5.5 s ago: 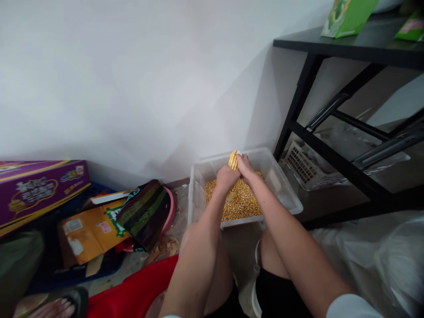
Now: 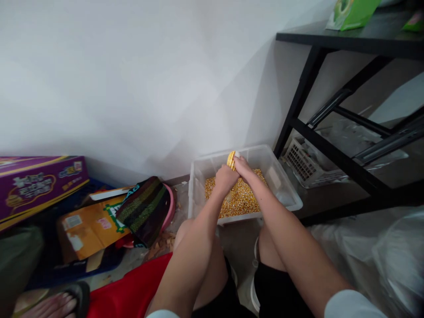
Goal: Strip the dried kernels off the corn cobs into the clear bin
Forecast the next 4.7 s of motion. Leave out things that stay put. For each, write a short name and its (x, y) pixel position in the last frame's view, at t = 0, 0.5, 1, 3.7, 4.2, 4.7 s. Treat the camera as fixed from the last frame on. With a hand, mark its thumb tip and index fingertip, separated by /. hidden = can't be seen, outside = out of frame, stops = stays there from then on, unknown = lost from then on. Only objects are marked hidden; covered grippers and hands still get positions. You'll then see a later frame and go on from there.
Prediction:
left hand: (238, 172)/(231, 173) (236, 170)/(233, 173) (238, 171)/(230, 172) (246, 166)/(244, 170) (243, 161)/(244, 167) (233, 157)/(230, 166)

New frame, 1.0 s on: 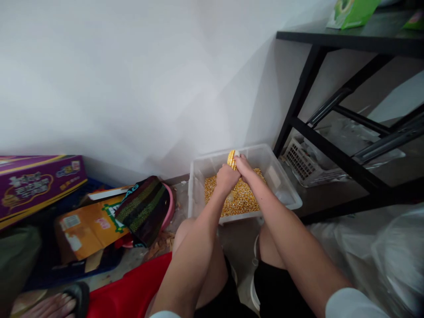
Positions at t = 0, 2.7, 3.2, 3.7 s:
left hand: (238, 170)/(231, 171) (247, 164)/(244, 169) (243, 160)/(244, 166) (233, 156)/(231, 165)

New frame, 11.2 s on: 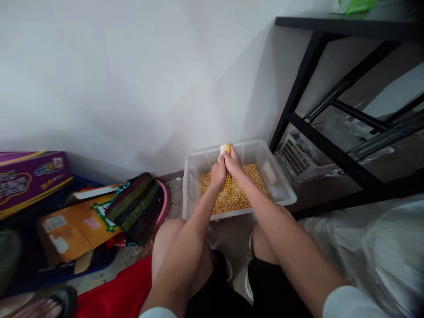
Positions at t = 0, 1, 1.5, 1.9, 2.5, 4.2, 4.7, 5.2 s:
left hand: (222, 155)/(228, 163) (223, 155)/(227, 164) (222, 155)/(225, 165) (219, 156)/(225, 165) (220, 156)/(223, 167) (230, 176)/(218, 171) (228, 181)/(217, 175) (229, 180)/(218, 174)

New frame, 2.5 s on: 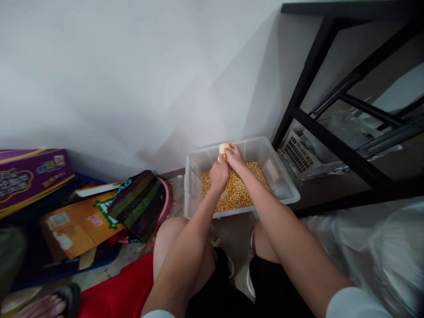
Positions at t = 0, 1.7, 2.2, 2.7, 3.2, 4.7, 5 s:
left hand: (222, 153)/(225, 164) (232, 173)/(219, 169) (230, 179)/(219, 172) (231, 178)/(220, 172) (231, 178)/(221, 172) (231, 180)/(224, 171) (232, 179)/(224, 174)
right hand: (225, 149)/(227, 145) (222, 155)/(221, 154) unknown

